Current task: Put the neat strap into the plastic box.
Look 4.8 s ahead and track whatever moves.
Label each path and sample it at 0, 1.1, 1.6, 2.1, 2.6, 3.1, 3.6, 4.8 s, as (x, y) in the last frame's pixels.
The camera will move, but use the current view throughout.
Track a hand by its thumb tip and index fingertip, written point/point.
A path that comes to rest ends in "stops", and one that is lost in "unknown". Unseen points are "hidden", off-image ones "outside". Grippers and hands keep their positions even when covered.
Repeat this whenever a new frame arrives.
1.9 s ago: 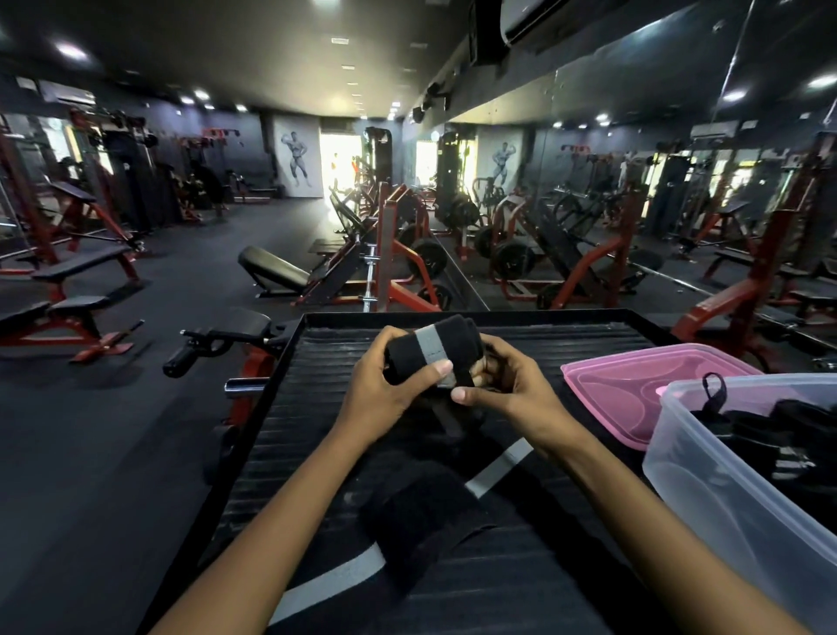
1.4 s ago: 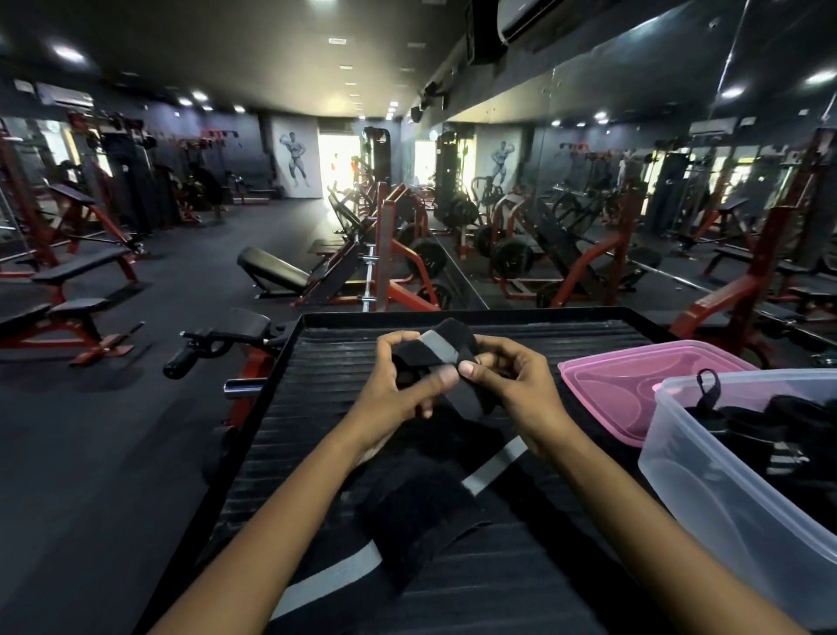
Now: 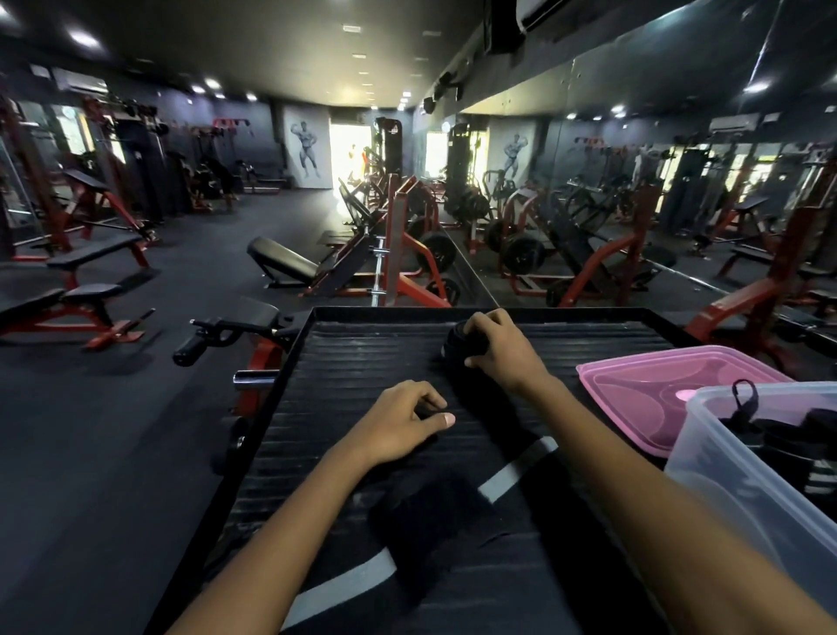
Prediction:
black wrist strap with grey stripe: (432, 526) (444, 452) (462, 414) (497, 424) (449, 465) (476, 485) (488, 471) (495, 471)
left hand: (452, 413)/(446, 406) (447, 443)/(446, 397) (413, 455)/(415, 431) (460, 468)/(483, 447) (433, 461)/(452, 431) (440, 464)/(456, 466) (483, 488)/(497, 433) (491, 491)/(507, 432)
right hand: (467, 365)/(468, 332) (527, 425)/(534, 397) (564, 335)/(574, 330) (540, 373)/(550, 344) (473, 433)/(478, 417) (467, 519)/(476, 505) (506, 439)/(505, 451) (507, 438)/(523, 426)

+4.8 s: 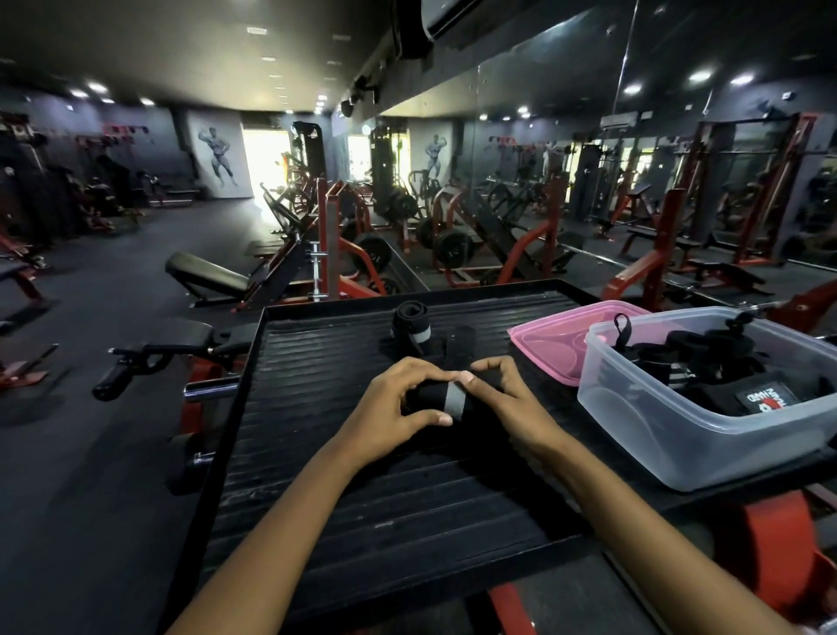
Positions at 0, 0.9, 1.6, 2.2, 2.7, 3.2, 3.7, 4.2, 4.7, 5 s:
black wrist strap with grey stripe: (451, 399) (453, 403) (453, 419) (451, 396) (454, 374) (464, 354) (467, 365) stops
left hand: (450, 422)/(457, 374) (453, 419)/(454, 383) (449, 427)/(448, 410) (444, 411)/(446, 369) (454, 386)/(441, 358) (464, 365)/(456, 338) (465, 362)/(461, 349) (462, 366)/(459, 354) (469, 380)/(460, 355) (462, 364)/(453, 351)
right hand: (457, 379)/(469, 370) (448, 437)/(447, 389) (455, 454)/(454, 398) (453, 401)/(463, 384) (466, 397)/(468, 358) (477, 378)/(475, 343) (481, 369)/(493, 327) (480, 371)/(467, 343) (478, 375)/(464, 355) (491, 376)/(461, 363)

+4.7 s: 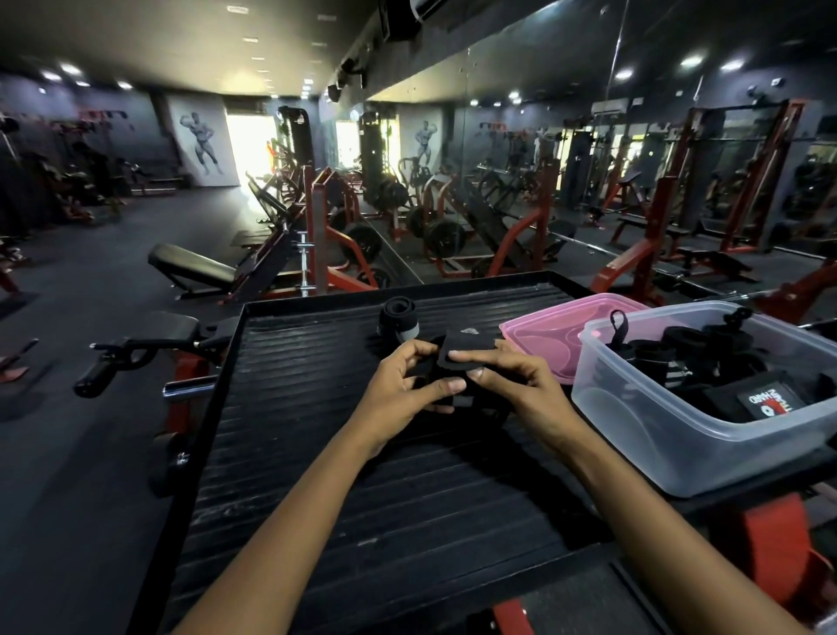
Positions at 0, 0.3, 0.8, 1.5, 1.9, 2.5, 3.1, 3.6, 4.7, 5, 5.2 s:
black wrist strap with grey stripe: (398, 318) (398, 318) (398, 318) (398, 318) (400, 317) (466, 339) (662, 287) (706, 314) (696, 400) (680, 406) (680, 406)
black wrist strap with grey stripe: (460, 376) (461, 370) (456, 367) (366, 356) (361, 357) (395, 351) (536, 298) (574, 300) (557, 320) (572, 325) (577, 336)
left hand: (459, 384)/(449, 356) (451, 368)/(442, 352) (445, 374)/(430, 329) (354, 316)/(349, 329) (356, 332)/(347, 338) (400, 316)/(414, 323) (577, 290)/(586, 282) (671, 299)/(636, 271) (647, 322)/(622, 284) (664, 341)/(642, 292) (669, 348)/(659, 297)
right hand: (468, 378)/(453, 357) (482, 380)/(451, 365) (440, 397)/(442, 347) (404, 332)/(434, 302) (384, 342)/(407, 313) (453, 311)/(448, 320) (661, 283)/(626, 277) (691, 334)/(679, 302) (718, 448)/(657, 402) (721, 422)/(662, 385) (718, 390)/(684, 371)

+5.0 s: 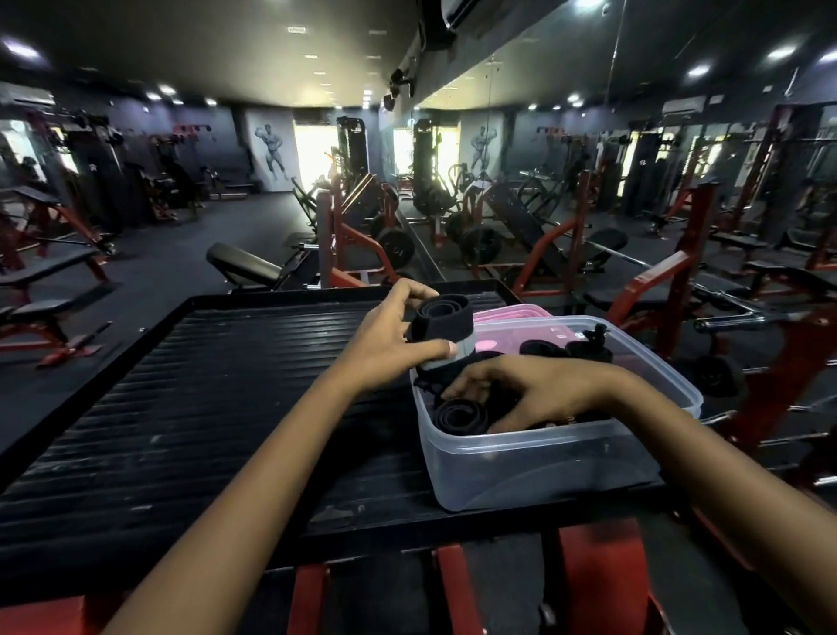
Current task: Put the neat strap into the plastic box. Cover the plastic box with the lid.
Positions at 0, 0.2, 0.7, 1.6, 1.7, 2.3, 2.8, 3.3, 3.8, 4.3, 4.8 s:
black wrist strap with grey stripe: (445, 333) (448, 344) (444, 350) (458, 376) (456, 375) (252, 376) stops
clear plastic box: (549, 419) (549, 419) (549, 419) (549, 419) (549, 419) (511, 411) (485, 413) (294, 396) (247, 398) stops
pink plastic lid: (497, 330) (497, 330) (497, 330) (497, 330) (497, 330) (497, 330) (497, 330) (497, 330) (484, 337) (450, 315) (349, 248)
left hand: (453, 350)/(443, 300) (457, 357)/(460, 305) (456, 362)/(454, 310) (451, 395)/(443, 396) (448, 398)/(449, 388) (401, 384)/(401, 343) (345, 377)/(341, 385) (202, 371)/(198, 381) (275, 304)/(269, 305) (265, 301)/(268, 298) (261, 297)/(258, 306)
right hand: (484, 437)/(450, 394) (498, 404)/(480, 382) (480, 388)/(454, 363) (487, 369)/(454, 355) (485, 363)/(461, 352) (538, 324)/(538, 315) (579, 364)/(577, 363) (433, 345)/(439, 348) (552, 336)/(572, 335) (527, 318)/(528, 318) (449, 259)/(449, 261)

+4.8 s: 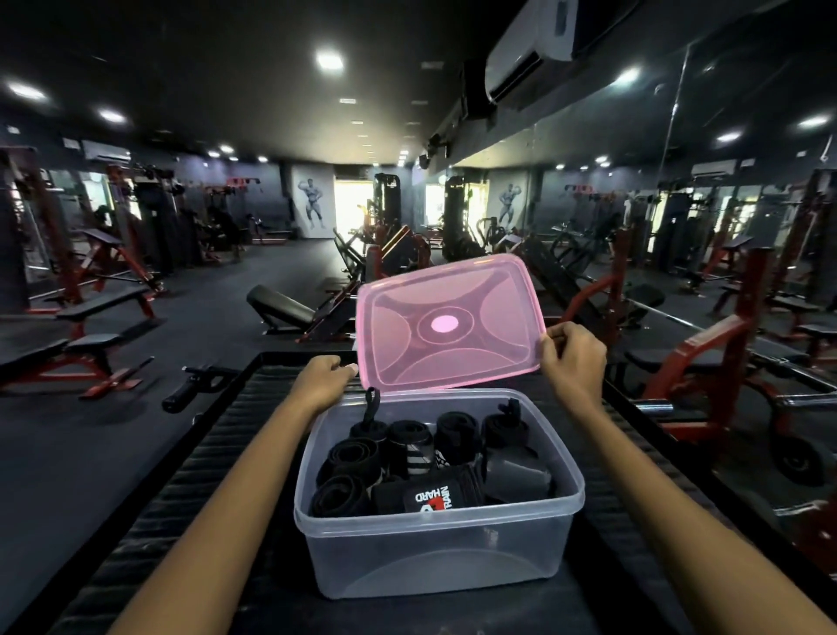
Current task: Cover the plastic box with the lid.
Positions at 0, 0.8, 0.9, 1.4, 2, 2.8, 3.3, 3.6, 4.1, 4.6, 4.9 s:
pink plastic lid: (447, 323) (433, 396) (432, 413) (442, 439) (437, 436) (438, 440) (433, 447) (436, 448) (437, 445) (434, 438) (436, 438)
left hand: (355, 370)/(354, 379) (318, 366)/(338, 388) (324, 385)/(341, 403) (321, 422)/(340, 428) (376, 408)/(365, 374) (391, 401)/(369, 398) (372, 549)/(370, 463) (343, 534)/(348, 474) (346, 450)/(351, 432) (337, 389)/(343, 389) (337, 388)/(343, 386)
right hand: (548, 338)/(547, 340) (527, 376)/(512, 378) (521, 381)/(511, 382) (529, 395)/(522, 391) (493, 372)/(500, 386) (468, 372)/(485, 379) (536, 522)/(520, 452) (561, 512)/(546, 463) (545, 419)/(536, 409) (501, 377)/(508, 388) (504, 373)/(513, 381)

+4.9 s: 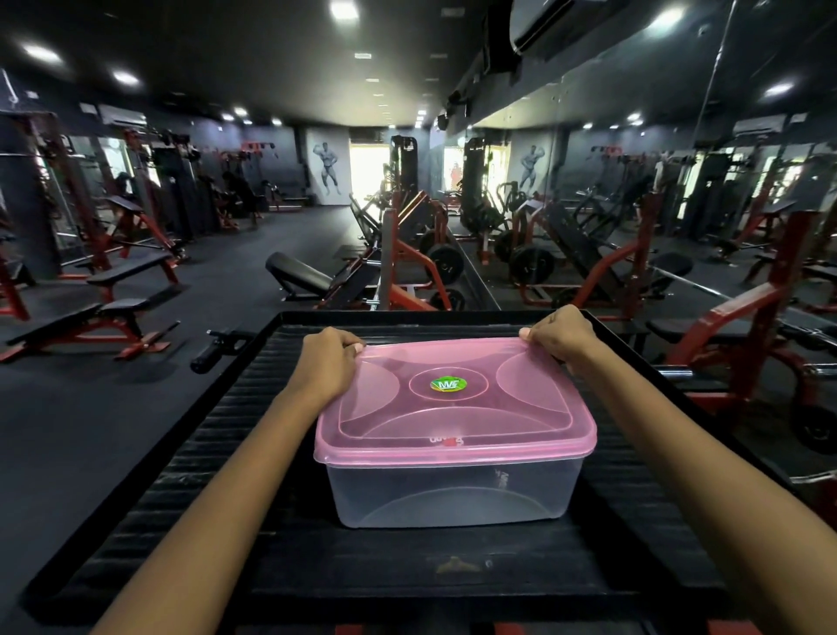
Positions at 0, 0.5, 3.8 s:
left hand: (354, 341)/(360, 340) (433, 355)/(426, 315) (512, 344)/(513, 343)
right hand: (519, 330)/(528, 339) (516, 325)/(522, 341) (540, 348)/(535, 359)

